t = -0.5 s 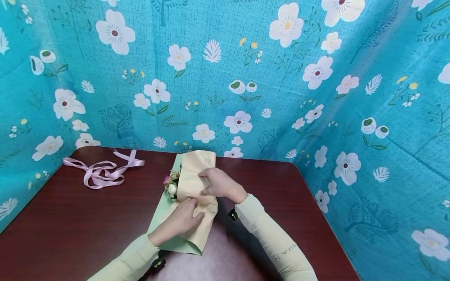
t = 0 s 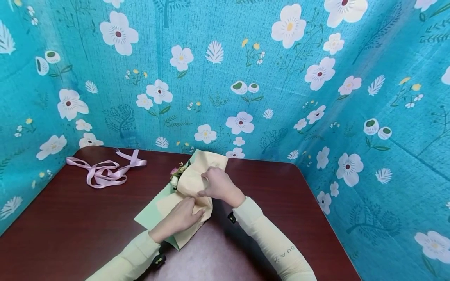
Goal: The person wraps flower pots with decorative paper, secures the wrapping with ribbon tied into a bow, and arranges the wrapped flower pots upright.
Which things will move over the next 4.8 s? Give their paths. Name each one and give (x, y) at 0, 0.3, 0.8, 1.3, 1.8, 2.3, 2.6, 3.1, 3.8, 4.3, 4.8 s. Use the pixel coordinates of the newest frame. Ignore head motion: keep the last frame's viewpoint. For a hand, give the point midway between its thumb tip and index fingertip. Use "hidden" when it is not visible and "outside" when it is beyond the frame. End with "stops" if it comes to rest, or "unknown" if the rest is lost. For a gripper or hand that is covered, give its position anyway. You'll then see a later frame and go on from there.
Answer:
cream and green wrapping paper: (190, 194) (191, 191) (195, 187) (202, 185) (204, 183) stops
small pot of flowers: (178, 175) (182, 170) (191, 164) (203, 161) (208, 159) (206, 160) (205, 160) (204, 160) (204, 162) (211, 161) (209, 160)
left hand: (204, 209) (205, 207) (205, 207) (204, 200) (204, 195) (202, 191) (201, 191) (201, 195) (199, 198) (204, 195) (204, 196)
right hand: (206, 191) (206, 191) (211, 190) (215, 188) (219, 190) (217, 191) (215, 190) (216, 191) (218, 192) (223, 193) (219, 184)

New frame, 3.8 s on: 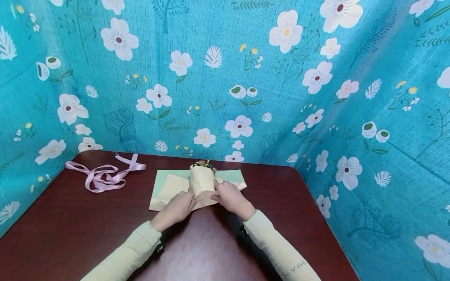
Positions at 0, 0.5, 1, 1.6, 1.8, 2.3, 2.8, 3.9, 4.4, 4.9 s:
left hand: (198, 201) (203, 198) (203, 199) (201, 198) (196, 196) (167, 186) (166, 189) (177, 184) (186, 179) (191, 178)
right hand: (217, 195) (222, 196) (218, 187) (209, 187) stops

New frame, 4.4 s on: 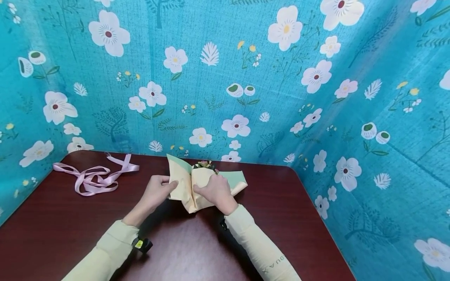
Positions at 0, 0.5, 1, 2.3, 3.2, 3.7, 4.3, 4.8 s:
cream and green wrapping paper: (198, 188) (200, 188) (200, 188) (206, 188) (210, 189) (209, 189) (212, 187) (214, 188)
left hand: (181, 182) (187, 180) (188, 181) (201, 179) (204, 178) (210, 186) (215, 188) (217, 189)
right hand: (205, 189) (206, 187) (211, 186) (216, 186) (225, 190) (222, 186) (226, 191) (232, 189)

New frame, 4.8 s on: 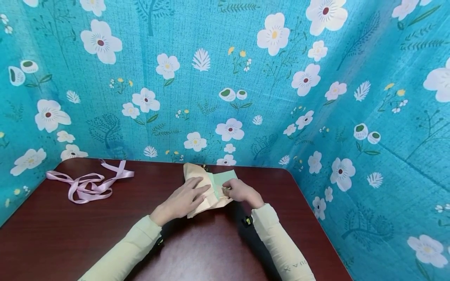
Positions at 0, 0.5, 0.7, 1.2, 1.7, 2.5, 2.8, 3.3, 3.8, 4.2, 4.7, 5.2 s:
cream and green wrapping paper: (208, 191) (214, 191) (215, 190) (217, 191) (218, 191) (218, 190) (218, 190) (218, 189) (217, 189) stops
left hand: (211, 192) (216, 193) (216, 194) (216, 194) (216, 194) (219, 194) stops
right hand: (227, 191) (233, 196) (233, 197) (244, 196) (239, 191) (243, 190) (241, 189) (243, 192) (240, 189) (238, 194) (237, 190) (236, 189)

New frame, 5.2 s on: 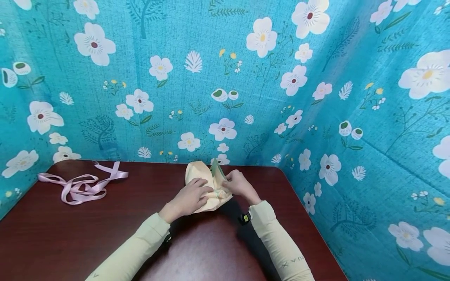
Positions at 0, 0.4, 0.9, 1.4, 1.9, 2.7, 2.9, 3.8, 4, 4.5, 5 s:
cream and green wrapping paper: (208, 188) (205, 188) (201, 189) (198, 191) (195, 191) stops
left hand: (214, 194) (212, 197) (211, 197) (209, 195) (204, 191) (204, 192) (204, 192) (196, 196) (193, 201) (189, 208) (189, 208)
right hand: (229, 186) (226, 184) (220, 184) (215, 186) (206, 186) (206, 185) (206, 184) (202, 190) (202, 195) (200, 196) (203, 201)

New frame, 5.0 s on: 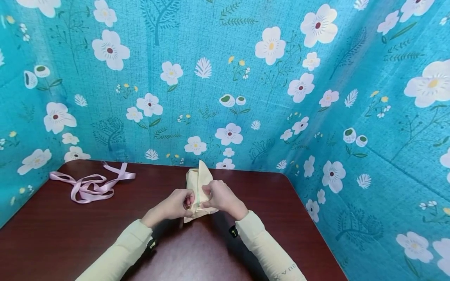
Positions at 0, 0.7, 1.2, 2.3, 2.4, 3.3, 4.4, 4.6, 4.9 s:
pink satin ribbon: (92, 184) (92, 184) (92, 184) (91, 183) (95, 181) (138, 164) (130, 178) stops
left hand: (195, 210) (194, 209) (171, 186) (121, 177) unknown
right hand: (209, 204) (201, 198) (200, 198) (200, 199) (200, 199) (200, 199) (200, 200) (200, 200) (201, 196)

